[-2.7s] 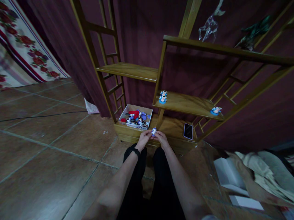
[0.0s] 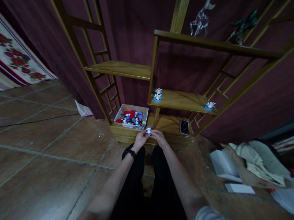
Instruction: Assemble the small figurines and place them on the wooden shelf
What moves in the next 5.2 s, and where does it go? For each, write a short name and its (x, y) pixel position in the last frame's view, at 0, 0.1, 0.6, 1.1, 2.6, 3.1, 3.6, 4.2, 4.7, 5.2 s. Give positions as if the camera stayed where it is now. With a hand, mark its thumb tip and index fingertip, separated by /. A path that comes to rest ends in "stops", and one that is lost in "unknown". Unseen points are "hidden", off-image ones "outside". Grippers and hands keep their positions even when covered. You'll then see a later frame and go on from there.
purple and white figurine: (148, 131) (148, 131) (146, 130) (145, 129) (142, 130) stops
left hand: (150, 135)/(151, 131) (150, 135)/(150, 131) (148, 135)/(148, 131) (146, 134)/(147, 130) (142, 134)/(144, 131) stops
right hand: (152, 132)/(151, 132) (152, 132)/(151, 132) (149, 131)/(149, 131) (147, 130)/(148, 130) (144, 131)/(144, 132) stops

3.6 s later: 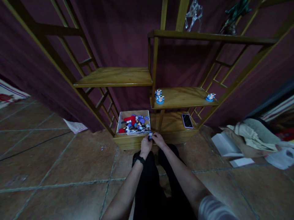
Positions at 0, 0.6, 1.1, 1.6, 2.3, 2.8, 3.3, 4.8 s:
purple and white figurine: (150, 136) (149, 136) (149, 136) (149, 136) (150, 135) (150, 135) (151, 133) (157, 131)
right hand: (152, 136)/(152, 137) (152, 136)/(151, 137) (152, 135)/(151, 136) (152, 135)/(151, 136) (152, 135)/(151, 136) (151, 135)/(151, 136) (151, 134)/(151, 135) (157, 134)/(156, 132)

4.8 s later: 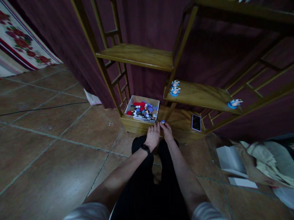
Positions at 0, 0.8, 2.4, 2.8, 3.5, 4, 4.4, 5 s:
purple and white figurine: (163, 122) (174, 126) (187, 84) (185, 84) (185, 85) (185, 84) (183, 87) (183, 87)
left hand: (158, 133)/(160, 124) (163, 130)/(162, 125) unknown
right hand: (161, 125)/(161, 124) (174, 126)/(175, 125) (185, 85)/(186, 80) (184, 86)/(184, 81) (182, 89)/(184, 82) (185, 88)/(188, 78) (178, 113)/(174, 112) (154, 110)/(150, 110)

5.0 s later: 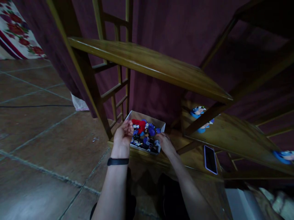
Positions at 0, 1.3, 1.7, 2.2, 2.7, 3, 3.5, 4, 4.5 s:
small white figurine body: hidden (155, 133) (157, 134) (157, 134) (159, 134) (158, 131) (159, 128) (160, 130) (162, 127)
left hand: (128, 125)/(126, 121) (145, 136)/(146, 135) (146, 136)/(146, 133) (145, 134)/(146, 134) (145, 133)/(146, 131) (153, 128)/(152, 127) (153, 127)/(155, 127) (151, 123)/(156, 124) (154, 124)/(157, 124)
right hand: (159, 138)/(154, 137) (158, 133)/(159, 130) (158, 134)/(159, 131) (160, 134)/(160, 131) (160, 134)/(160, 130) (161, 132)/(162, 130) (162, 130)/(162, 128) stops

